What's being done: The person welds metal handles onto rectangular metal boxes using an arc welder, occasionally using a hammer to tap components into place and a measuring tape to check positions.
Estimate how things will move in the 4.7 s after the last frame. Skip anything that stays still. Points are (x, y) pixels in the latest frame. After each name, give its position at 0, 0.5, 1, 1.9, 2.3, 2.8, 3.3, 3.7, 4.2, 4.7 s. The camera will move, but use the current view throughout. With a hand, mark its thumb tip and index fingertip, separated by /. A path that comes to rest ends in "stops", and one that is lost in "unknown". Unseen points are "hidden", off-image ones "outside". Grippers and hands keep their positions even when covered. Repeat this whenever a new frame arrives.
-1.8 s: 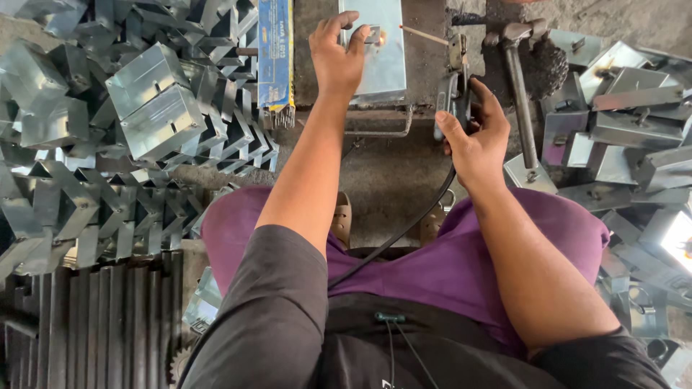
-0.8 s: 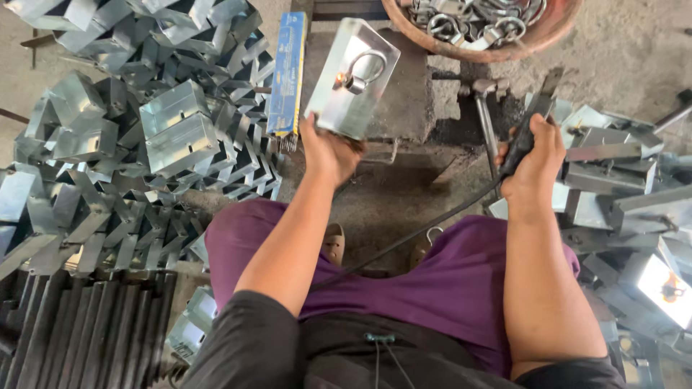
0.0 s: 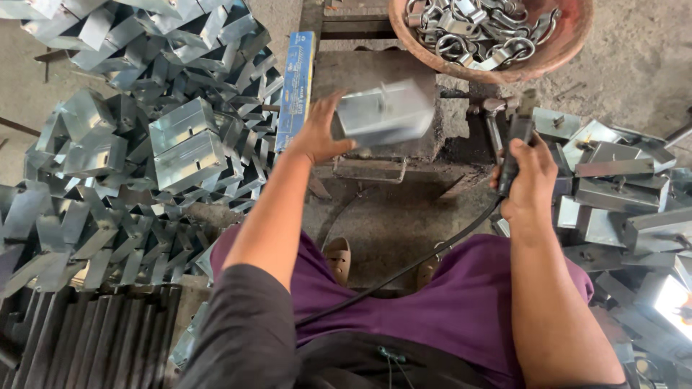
rectangular metal box with ring handle: (384, 113) (372, 125) (376, 122) (373, 123) (372, 123) (384, 123) (397, 124) stops
welding electrode holder with cable: (517, 143) (444, 154) (438, 154) (435, 158) (433, 156) (455, 155) (483, 154) (356, 188) (354, 181) (354, 178)
left hand: (355, 147)/(346, 92) (333, 158)/(329, 101) (335, 146)/(337, 97) (335, 151)/(334, 97) (333, 151)/(333, 96) (339, 150)/(333, 87) (415, 253)/(421, 217) (455, 225)/(470, 208) (417, 176)/(417, 145) (395, 184)/(402, 155)
right hand: (518, 142)/(516, 128) (429, 176)/(452, 148) (425, 175)/(448, 147) (421, 176)/(445, 146) (418, 174)/(441, 145) (433, 162)/(445, 142) (479, 186)/(496, 145) (364, 217)/(361, 192) (361, 209)/(357, 181) (360, 207)/(359, 181)

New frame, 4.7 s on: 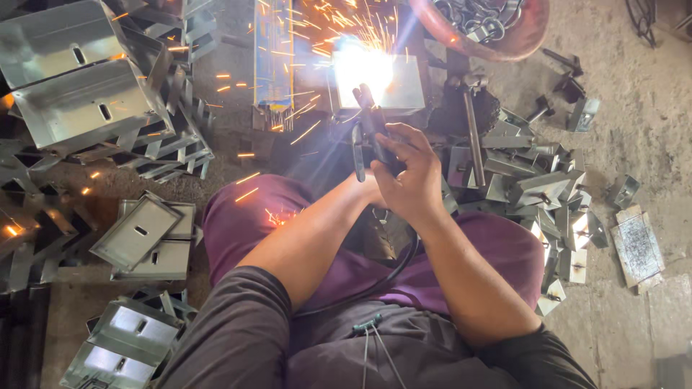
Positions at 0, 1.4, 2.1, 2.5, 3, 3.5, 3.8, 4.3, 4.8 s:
rectangular metal box with ring handle: (379, 84) (379, 84) (379, 84) (379, 84) (379, 84) (382, 93) (412, 106) (565, 217) (554, 227)
welding electrode holder with cable: (373, 132) (376, 129) (369, 130) (369, 128) (502, 146) (560, 269) (498, 292) (490, 283) (531, 304)
left hand: (378, 143)/(382, 113) (415, 204)/(430, 182) (413, 207)/(423, 182) (413, 211)/(421, 184) (398, 173)/(396, 142) (352, 127)/(363, 52) (402, 125)/(442, 70) (583, 239)/(599, 208) (357, 206)/(361, 177)
right hand: (377, 165)/(380, 135) (383, 162)/(382, 134) (378, 165)/(377, 141) (378, 162)/(377, 138) (517, 153)/(500, 131) (579, 275)/(568, 258) (508, 293)/(493, 297) (500, 290)/(489, 301) (554, 295)/(544, 300)

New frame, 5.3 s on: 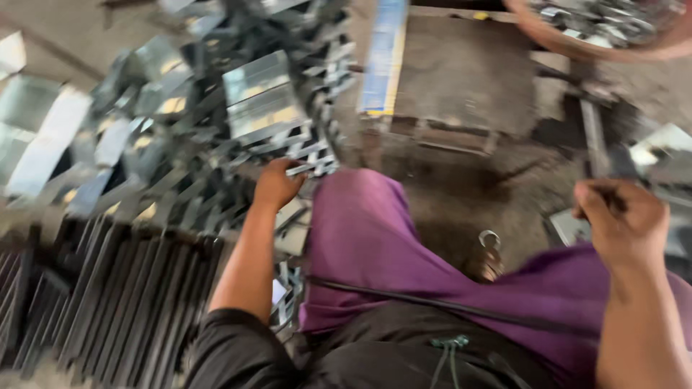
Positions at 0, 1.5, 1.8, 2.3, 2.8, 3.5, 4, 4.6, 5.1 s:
rectangular slotted metal box: (266, 113) (427, 144) (402, 150) (361, 145) (364, 149) (385, 159) (408, 153) (436, 154) (447, 150)
metal ring handle with tab: hidden hidden hidden hidden (616, 84) (481, 148) (428, 120) (436, 117) (438, 119)
steel-handled hammer: (592, 128) (592, 128) (592, 128) (592, 128) (592, 128) (592, 128) (568, 135) (592, 129) (526, 165)
left hand: (306, 172)/(295, 161) (423, 138)/(434, 137) (457, 128)/(462, 119) (636, 105)/(612, 77) (640, 114)/(598, 87) (485, 106)/(480, 122) (434, 96)/(428, 97) (442, 95)/(440, 88) (445, 99)/(442, 90)
right hand: (583, 187)/(579, 192) (505, 167)/(501, 167) (480, 173)/(483, 171) (491, 167)/(497, 159) (505, 168)/(507, 158) (503, 173)/(503, 161) (521, 165)/(562, 145) (579, 174)/(566, 181) (513, 209)/(514, 204)

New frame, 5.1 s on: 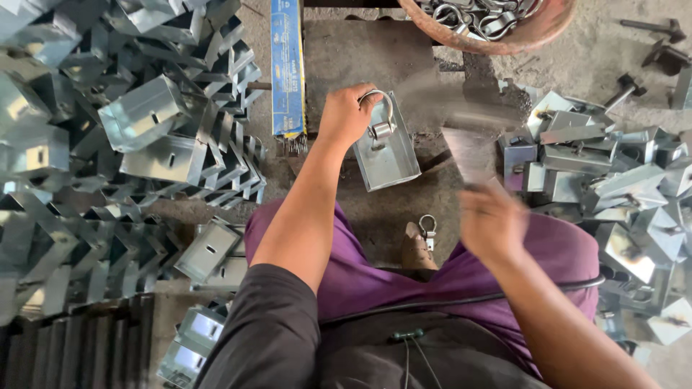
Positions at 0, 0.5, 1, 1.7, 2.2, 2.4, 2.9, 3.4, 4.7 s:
welding electrode holder with cable: (619, 276) (619, 276) (619, 276) (619, 276) (619, 276) (619, 276) (619, 276) hidden (519, 125)
rectangular slotted metal box: (383, 142) (385, 142) (381, 140) (375, 106) (358, 99) (368, 95) (369, 99) (370, 104) (378, 98)
metal ring handle with tab: (377, 117) (380, 117) (374, 128) (400, 112) (379, 101) (389, 87) (368, 95) (368, 92) (376, 89)
steel-handled hammer: (467, 146) (653, 156) (457, 142) (502, 116) (435, 142) (470, 126) (509, 129) stops
left hand: (380, 97)/(375, 89) (384, 98)/(380, 87) (368, 107)/(364, 85) (364, 97)/(365, 82) (347, 84)/(343, 78) (346, 67)/(347, 65) (373, 141)/(369, 120) (366, 85)/(363, 81) (371, 83)/(372, 78)
right hand: (467, 188)/(465, 183) (566, 224)/(545, 189) (473, 185)/(475, 179) (504, 158)/(511, 148) (447, 174)/(448, 164) (475, 163)/(482, 154) (503, 167)/(510, 152) (532, 171)/(540, 153) (556, 119)/(517, 114)

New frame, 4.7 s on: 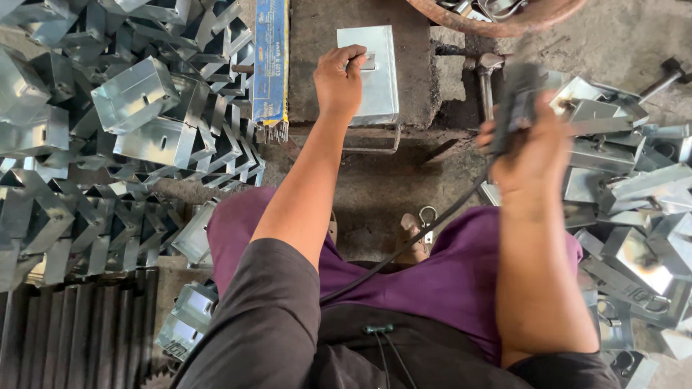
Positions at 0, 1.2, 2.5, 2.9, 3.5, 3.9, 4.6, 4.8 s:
welding electrode holder with cable: (517, 106) (432, 111) stops
right hand: (558, 100)/(518, 93) (404, 139)/(436, 100) (398, 146)/(435, 101) (398, 146)/(426, 96) (395, 148)/(427, 100) (403, 138)/(441, 98) (403, 144)/(437, 103) (399, 144)/(436, 100)

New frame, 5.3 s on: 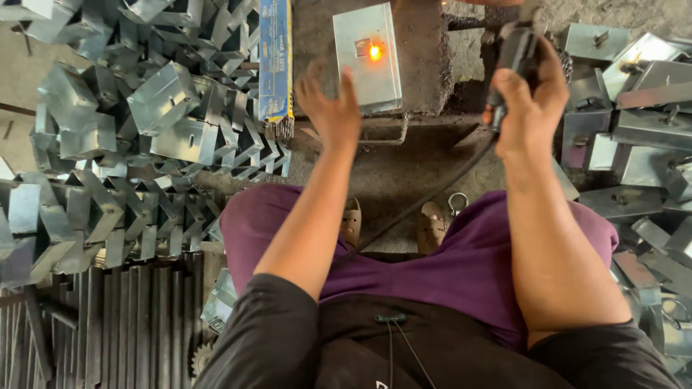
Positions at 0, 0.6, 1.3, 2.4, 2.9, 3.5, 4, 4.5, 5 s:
welding electrode holder with cable: (512, 67) (543, 83) (508, 88) (439, 106) (439, 106) (440, 106) (439, 107) (497, 96) (379, 148)
rectangular slotted metal box: (368, 58) (349, 50) (385, 53) (385, 74) (386, 73) (387, 72) (389, 73) (393, 78) (393, 78)
metal ring handle with tab: (364, 49) (358, 74) (362, 29) hidden hidden hidden hidden (394, 73) (394, 73)
left hand: (350, 71)/(319, 60) (339, 81)/(322, 73) (356, 91)/(339, 57) (335, 116)/(332, 51) (335, 112)/(333, 52) (340, 109)/(335, 51) (340, 109)/(336, 50) (406, 169)/(397, 136) (449, 198)/(452, 174)
right hand: (498, 72)/(522, 31) (553, 77)/(539, 84) (498, 99)/(504, 73) (420, 133)/(449, 90) (422, 129)/(447, 95) (423, 131)/(446, 95) (423, 133)/(447, 97) (500, 115)/(511, 63) (388, 177)/(388, 139)

